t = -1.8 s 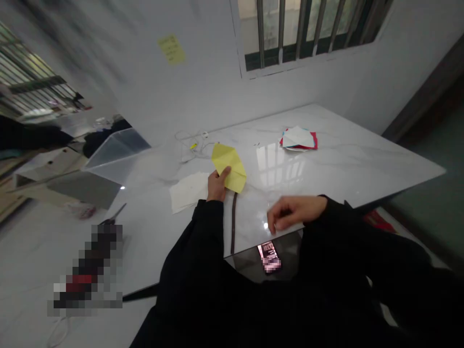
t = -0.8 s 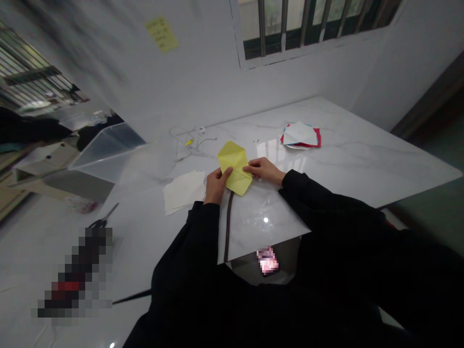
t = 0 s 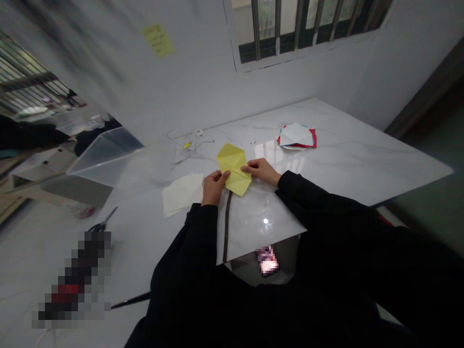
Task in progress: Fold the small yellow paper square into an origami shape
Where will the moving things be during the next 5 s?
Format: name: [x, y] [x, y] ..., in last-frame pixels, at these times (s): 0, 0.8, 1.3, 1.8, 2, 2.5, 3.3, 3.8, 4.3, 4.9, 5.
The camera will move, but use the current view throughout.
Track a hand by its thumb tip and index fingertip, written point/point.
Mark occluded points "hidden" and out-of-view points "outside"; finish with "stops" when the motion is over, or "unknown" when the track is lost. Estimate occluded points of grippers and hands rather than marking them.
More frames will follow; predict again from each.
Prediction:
right hand: [240, 168]/[247, 174] [239, 169]/[247, 173] [239, 169]/[248, 173] [238, 170]/[247, 174] [238, 170]/[248, 173] [238, 170]/[248, 174] [241, 160]/[245, 172] [238, 169]/[246, 181] [237, 177]/[248, 184] [237, 177]/[238, 179] [237, 175]/[239, 177]

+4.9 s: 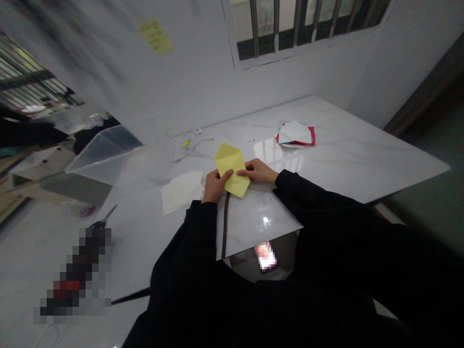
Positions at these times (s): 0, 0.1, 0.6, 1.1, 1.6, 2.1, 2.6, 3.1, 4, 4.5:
yellow origami paper: [233, 169] [233, 168] [238, 160] [234, 162] [233, 163] [238, 162] [240, 158] stops
left hand: [235, 170]/[232, 170] [231, 167]/[229, 165] [235, 176]/[230, 166] [233, 170]/[220, 157] [232, 169]/[228, 168] [231, 168]/[229, 171] [228, 167]/[227, 172] stops
right hand: [236, 175]/[237, 177] [236, 173]/[238, 175] [238, 163]/[242, 169] [235, 172]/[242, 176] [235, 167]/[243, 173] [236, 172]/[240, 172] [238, 167]/[242, 170] stops

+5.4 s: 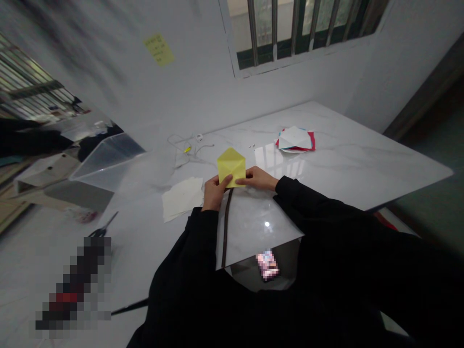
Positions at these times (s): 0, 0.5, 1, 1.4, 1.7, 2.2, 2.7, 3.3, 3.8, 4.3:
yellow origami paper: [232, 169] [225, 166] [224, 166] [223, 165] [233, 170] [232, 168] [229, 167] [226, 165] [235, 169] [237, 166]
right hand: [235, 183]/[239, 185] [235, 182]/[244, 186] [235, 179]/[239, 185] [235, 181]/[241, 185] [235, 177]/[237, 178] [236, 183]/[239, 186] [236, 184]/[241, 188] [235, 182]/[239, 187] [235, 178]/[237, 178] [236, 173]/[238, 175]

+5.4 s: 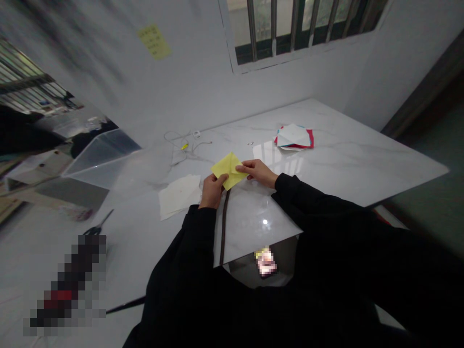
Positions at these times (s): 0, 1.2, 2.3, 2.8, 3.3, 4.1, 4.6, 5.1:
left hand: [229, 174]/[228, 173] [234, 174]/[231, 171] [234, 173]/[232, 172] [234, 173]/[231, 172] [236, 174]/[233, 173] [240, 177]/[236, 175] [234, 174]/[230, 172] [226, 170]/[224, 169]

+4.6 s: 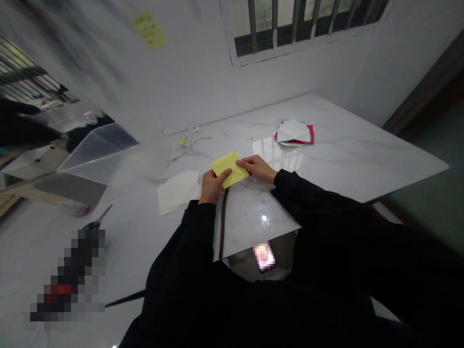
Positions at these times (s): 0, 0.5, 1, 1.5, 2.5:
yellow origami paper: [230, 169] [222, 166] stops
left hand: [233, 169]/[229, 167] [225, 165]/[223, 165] stops

